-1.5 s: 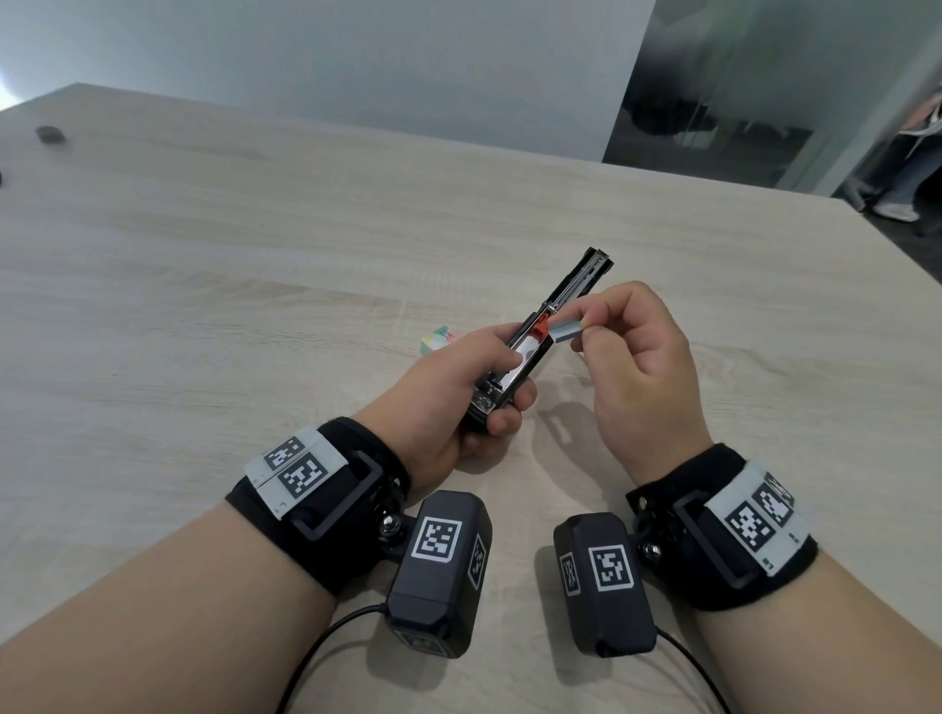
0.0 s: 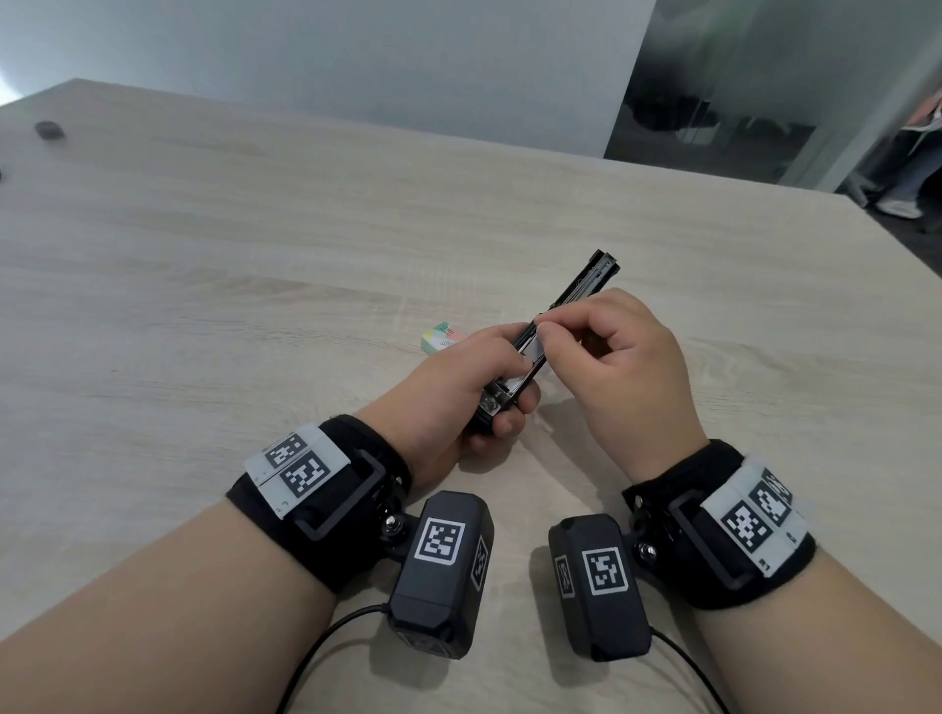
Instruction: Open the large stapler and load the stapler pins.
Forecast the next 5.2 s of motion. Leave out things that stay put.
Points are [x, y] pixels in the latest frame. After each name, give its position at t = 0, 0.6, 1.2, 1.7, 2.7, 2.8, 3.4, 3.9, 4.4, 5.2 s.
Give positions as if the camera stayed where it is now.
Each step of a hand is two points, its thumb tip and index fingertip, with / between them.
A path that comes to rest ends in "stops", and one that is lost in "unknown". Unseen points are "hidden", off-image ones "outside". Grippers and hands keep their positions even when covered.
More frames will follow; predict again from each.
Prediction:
large black stapler: [536, 342] [526, 334] [522, 330] [525, 335] [530, 337] [527, 336] [563, 343] [569, 343] [542, 355] [521, 354]
silver strip of staples: [531, 346] [515, 353] [499, 359] [522, 338] [508, 377] [507, 374] [508, 393] hidden hidden hidden
left hand: [526, 367]/[563, 334] [522, 331]/[545, 350] [503, 296]/[541, 336] [505, 295]/[543, 339] [509, 300]/[537, 351] [506, 295]/[538, 341] [535, 349]/[574, 331] [535, 377]/[580, 356] [526, 364]/[566, 357] [478, 281]/[560, 358]
right hand: [547, 325]/[538, 328] [528, 344]/[526, 354] [501, 364]/[511, 368] [540, 334]/[544, 352] [525, 359]/[519, 376] [539, 339]/[531, 360] [657, 281]/[637, 276] [624, 284]/[600, 265] [571, 319]/[561, 272] [543, 339]/[536, 291]

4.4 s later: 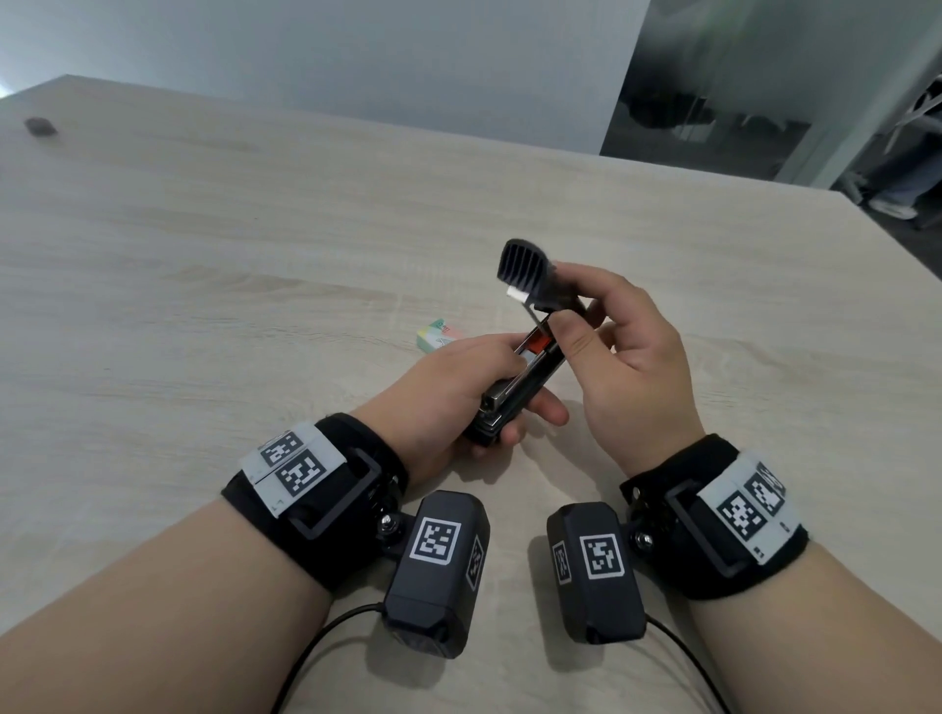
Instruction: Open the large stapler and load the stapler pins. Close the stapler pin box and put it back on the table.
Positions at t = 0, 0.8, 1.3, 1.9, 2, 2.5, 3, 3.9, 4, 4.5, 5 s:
large black stapler: [536, 350] [514, 350] [515, 367] [526, 352] [530, 348] [527, 331] [557, 311] [549, 297] stops
small cardboard staple box: [434, 337] [434, 337] [434, 337] [434, 337] [434, 337] [464, 349] [477, 342] [490, 335] [492, 335] [495, 340] [480, 342]
left hand: [520, 360]/[560, 353] [471, 277]/[554, 354] [521, 333]/[555, 337] [516, 311]/[571, 348] [510, 318]/[563, 354] [440, 327]/[466, 305] [484, 361]/[490, 329] [508, 363]/[520, 325] [510, 363]/[521, 327] [505, 369]/[523, 332] [516, 356]/[487, 327]
right hand: [564, 315]/[554, 268] [537, 335]/[530, 287] [551, 341]/[519, 302] [520, 349]/[511, 307] [526, 343]/[517, 304] [542, 361]/[506, 324] [560, 325]/[549, 303] [525, 347]/[526, 327] [527, 346]/[528, 322] [530, 338]/[526, 329] [540, 333]/[524, 326]

